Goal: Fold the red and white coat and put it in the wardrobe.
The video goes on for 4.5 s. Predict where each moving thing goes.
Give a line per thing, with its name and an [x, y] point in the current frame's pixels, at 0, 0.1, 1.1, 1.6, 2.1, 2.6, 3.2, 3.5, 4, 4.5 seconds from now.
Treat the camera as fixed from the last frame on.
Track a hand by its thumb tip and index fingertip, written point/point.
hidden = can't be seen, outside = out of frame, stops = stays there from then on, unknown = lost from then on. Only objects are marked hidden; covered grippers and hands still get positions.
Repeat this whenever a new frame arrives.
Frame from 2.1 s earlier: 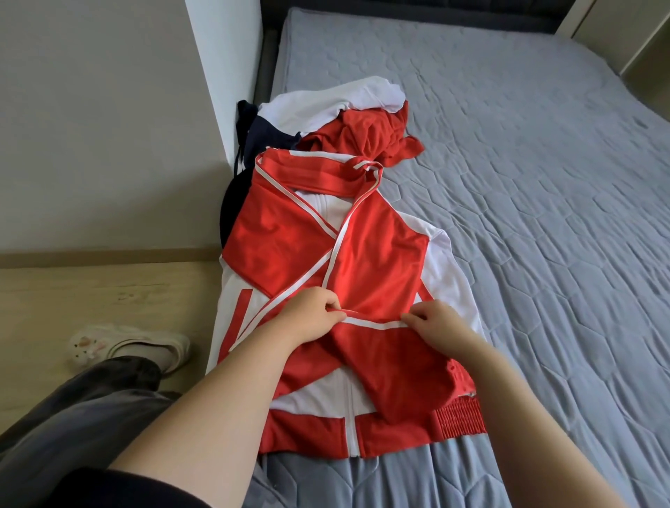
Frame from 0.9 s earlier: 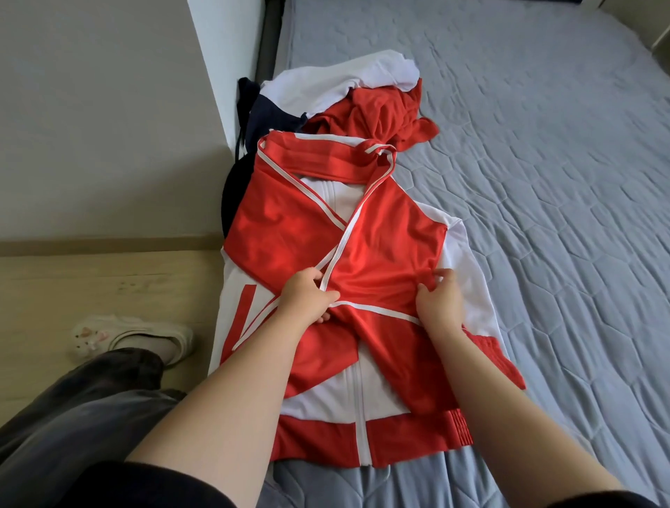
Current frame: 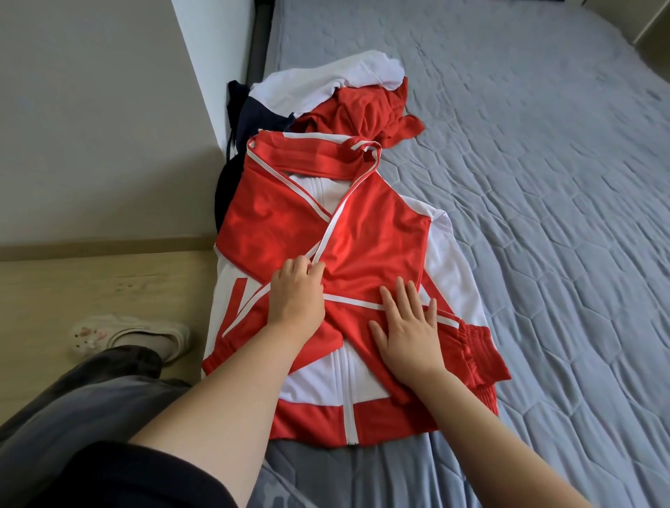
red and white coat: [345, 291] [346, 291] [348, 289] [349, 295] [341, 266] [330, 242] [335, 251] [344, 290] [345, 310] [345, 305]
left hand: [318, 281]/[324, 258] [329, 293]/[330, 260] [330, 289]/[334, 275] [349, 287]/[349, 255] [322, 207]/[324, 178] [270, 144]/[239, 122] [265, 165]/[263, 148] [268, 278]/[276, 261] [232, 225]/[228, 237] [233, 223]/[233, 239]
right hand: [370, 319]/[382, 284] [371, 324]/[380, 288] [366, 316]/[369, 289] [374, 279]/[384, 255] [390, 207]/[394, 200] [352, 146]/[364, 145] [386, 132]/[380, 127] [401, 255]/[401, 235] [423, 228]/[419, 237] [420, 214]/[414, 230]

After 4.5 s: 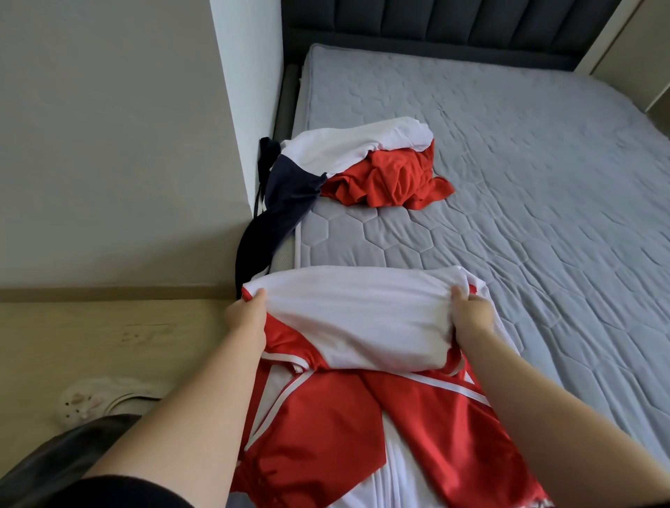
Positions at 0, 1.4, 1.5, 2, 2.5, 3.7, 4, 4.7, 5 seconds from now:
red and white coat: [377, 388] [382, 407] [387, 409] [384, 390] [370, 376] [375, 340] [371, 346] [362, 349] [358, 350]
left hand: [260, 288]/[257, 303] [240, 308]/[237, 277] [306, 310]/[312, 279] [330, 308]/[327, 295] [324, 307]/[312, 270] [283, 364]/[292, 365] [335, 343]/[311, 359] [353, 341]/[346, 303] [353, 341]/[345, 303]
right hand: [460, 287]/[451, 301] [476, 318]/[476, 309] [440, 312]/[446, 288] [399, 318]/[402, 290] [386, 296]/[398, 260] [471, 398]/[457, 371] [438, 385]/[429, 373] [496, 304]/[492, 315] [487, 308]/[482, 307]

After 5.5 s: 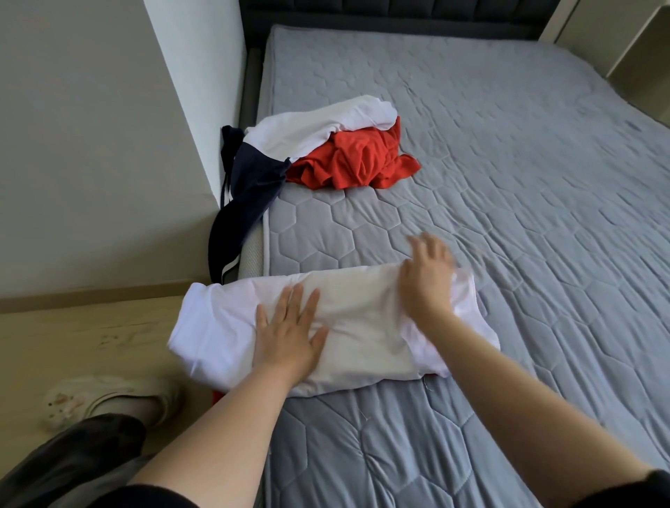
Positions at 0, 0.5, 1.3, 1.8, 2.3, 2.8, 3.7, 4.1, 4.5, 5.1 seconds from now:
red and white coat: [335, 328] [341, 328] [360, 332] [361, 333] [362, 329] [356, 331] [356, 329] [355, 329] [341, 332] [337, 322]
left hand: [322, 322]/[311, 287] [281, 299]/[284, 276] [179, 307]/[178, 298] [253, 320]/[236, 297] [211, 366]/[213, 371] [171, 372]/[208, 335] [183, 369]/[181, 385] [224, 344]/[225, 358] [284, 371]/[279, 333] [252, 370]/[265, 352]
right hand: [406, 264]/[405, 241] [323, 289]/[321, 254] [309, 309]/[311, 281] [311, 309]/[311, 282] [314, 308]/[314, 284] [313, 305]/[314, 284] [310, 305]/[312, 278] [313, 305]/[314, 279] [309, 332]/[317, 294] [395, 357]/[378, 332]

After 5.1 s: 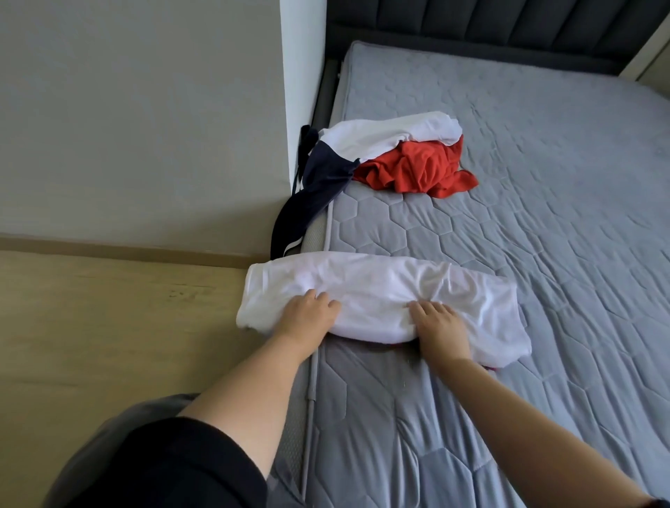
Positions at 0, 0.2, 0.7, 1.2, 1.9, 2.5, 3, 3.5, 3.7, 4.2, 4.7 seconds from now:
red and white coat: [385, 304] [387, 290] [381, 353] [382, 345] [381, 340] [381, 341] [361, 314] [326, 305] [378, 306] [368, 307] [361, 316]
left hand: [308, 330]/[320, 317] [319, 285]/[335, 273] [306, 262]/[326, 247] [290, 303]/[272, 293] [267, 321]/[270, 329] [275, 332]/[272, 345] [247, 265]/[252, 259] [297, 250]/[300, 245] [369, 270]/[376, 268] [335, 277]/[340, 256] [373, 309]/[361, 272]
right hand: [433, 345]/[421, 320] [434, 300]/[426, 288] [429, 281]/[415, 267] [453, 298]/[473, 288] [404, 280]/[415, 260] [342, 322]/[350, 292] [343, 289]/[342, 273] [298, 264]/[292, 276] [414, 297]/[409, 293] [393, 306]/[390, 310] [410, 332]/[404, 324]

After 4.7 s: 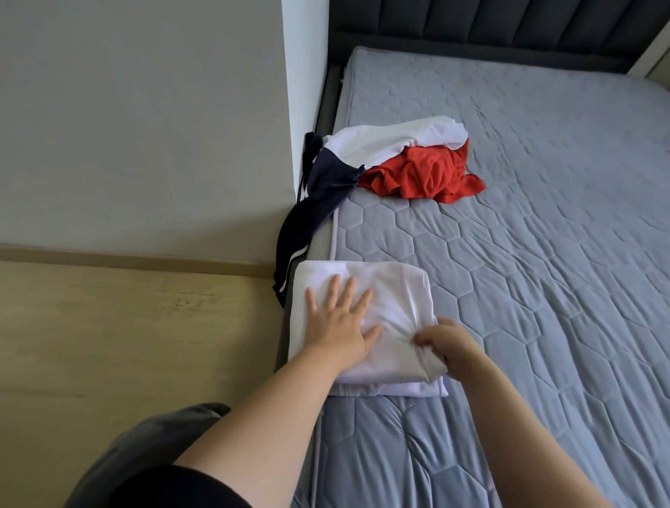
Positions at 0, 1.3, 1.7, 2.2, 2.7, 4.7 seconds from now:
red and white coat: [368, 327] [369, 336] [363, 335] [368, 337] [347, 296] hidden
left hand: [380, 320]/[368, 282] [378, 336]/[372, 298] [373, 335]/[366, 297] [388, 340]/[383, 300] [315, 267]/[310, 248] unknown
right hand: [420, 343]/[413, 335] [420, 275]/[419, 275] [412, 314]/[421, 310] [399, 326]/[395, 340] [349, 283]/[356, 282] unknown

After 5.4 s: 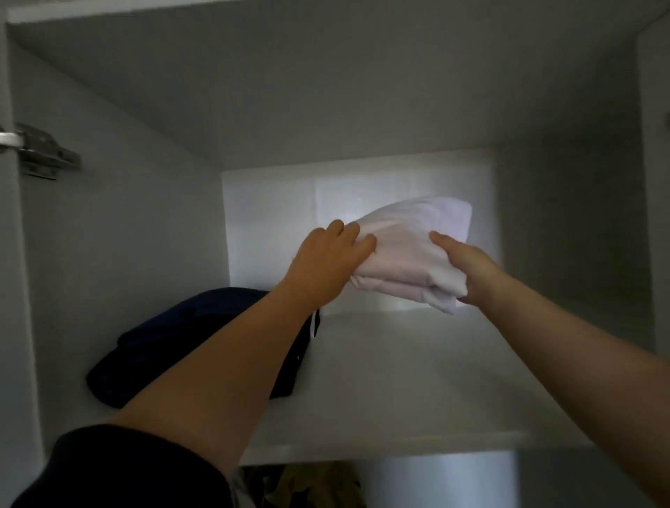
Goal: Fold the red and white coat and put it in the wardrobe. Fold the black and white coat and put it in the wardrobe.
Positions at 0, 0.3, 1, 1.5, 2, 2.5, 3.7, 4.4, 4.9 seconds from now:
red and white coat: [408, 251] [372, 319] [366, 307] [368, 319] [368, 319] hidden hidden hidden hidden
left hand: [330, 271]/[358, 246] [361, 332]/[368, 313] [354, 325]/[349, 300] [403, 343]/[392, 300] unknown
right hand: [432, 234]/[426, 251] [400, 310]/[413, 294] [380, 325]/[375, 306] [428, 341]/[425, 298] unknown

